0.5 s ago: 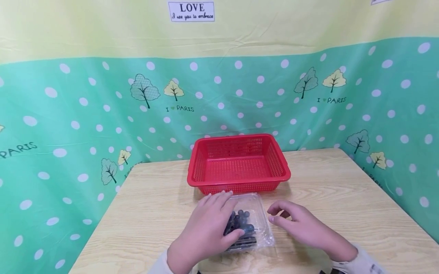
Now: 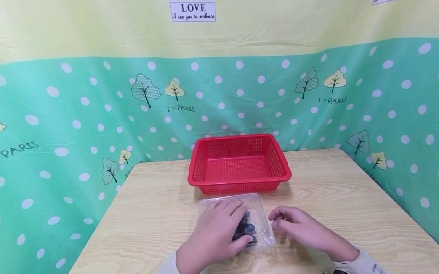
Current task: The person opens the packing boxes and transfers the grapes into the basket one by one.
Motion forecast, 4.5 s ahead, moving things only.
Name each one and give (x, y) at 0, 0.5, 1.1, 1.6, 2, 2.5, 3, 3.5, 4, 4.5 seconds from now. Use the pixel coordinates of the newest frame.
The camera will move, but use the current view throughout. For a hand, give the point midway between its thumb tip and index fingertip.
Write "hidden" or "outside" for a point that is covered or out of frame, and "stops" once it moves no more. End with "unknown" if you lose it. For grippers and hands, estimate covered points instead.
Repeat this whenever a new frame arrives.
left hand: (248, 225) (251, 228) (254, 233) (254, 235) (253, 233) (256, 235) (257, 234) (258, 232) (249, 228) (239, 233)
right hand: (270, 222) (271, 227) (274, 238) (274, 241) (274, 245) stops

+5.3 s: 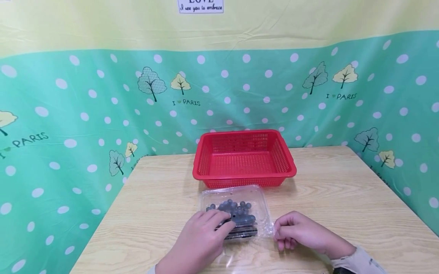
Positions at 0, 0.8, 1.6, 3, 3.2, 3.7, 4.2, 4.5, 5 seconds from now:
left hand: (225, 230) (218, 232) (217, 233) (216, 232) (218, 231) (217, 223) (215, 215) (216, 208) (213, 199)
right hand: (275, 242) (275, 241) (274, 241) (275, 241) (276, 241) (278, 231) (272, 224) (266, 220) (260, 221)

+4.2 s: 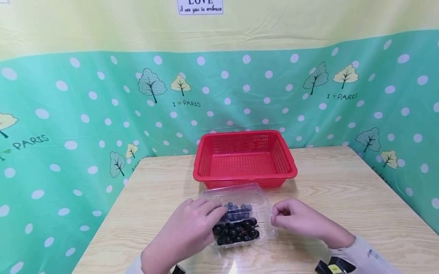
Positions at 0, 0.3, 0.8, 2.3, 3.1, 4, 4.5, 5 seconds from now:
left hand: (216, 217) (216, 210) (213, 201) (197, 180) stops
right hand: (273, 225) (267, 222) (261, 222) (256, 228) (256, 233) (254, 229) (256, 227) (255, 225)

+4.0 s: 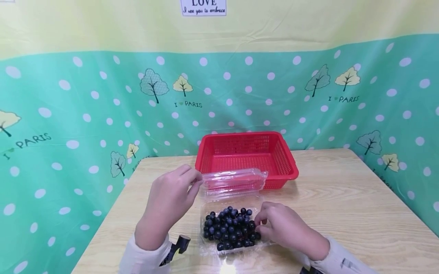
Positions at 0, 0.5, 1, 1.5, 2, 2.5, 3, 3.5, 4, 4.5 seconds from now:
small black grape bunch: (240, 238) (241, 237) (241, 235) (241, 230) (247, 226) (252, 220) (258, 213) (265, 208) (272, 202) (277, 193)
right hand: (255, 230) (257, 229) (257, 226) (251, 220) (252, 216) (257, 209) (263, 203) (271, 198) (279, 191) (284, 185)

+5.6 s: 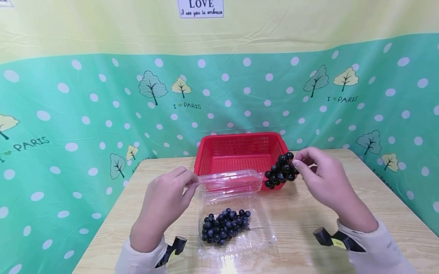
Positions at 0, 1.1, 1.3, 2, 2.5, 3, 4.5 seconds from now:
small black grape bunch: (282, 170) (280, 163) (278, 164) (277, 167) (279, 167) (276, 169) (270, 164)
right hand: (294, 162) (290, 158) (288, 159) (284, 164) (284, 164) (283, 166) (270, 189)

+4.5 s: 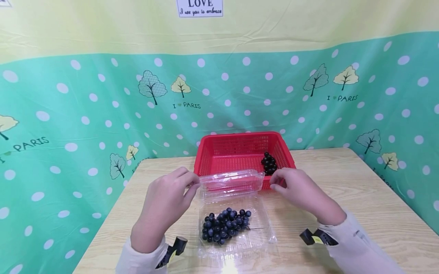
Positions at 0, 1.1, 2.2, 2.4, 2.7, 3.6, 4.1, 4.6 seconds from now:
right hand: (270, 188) (253, 214) (248, 227) (248, 227) (250, 229) stops

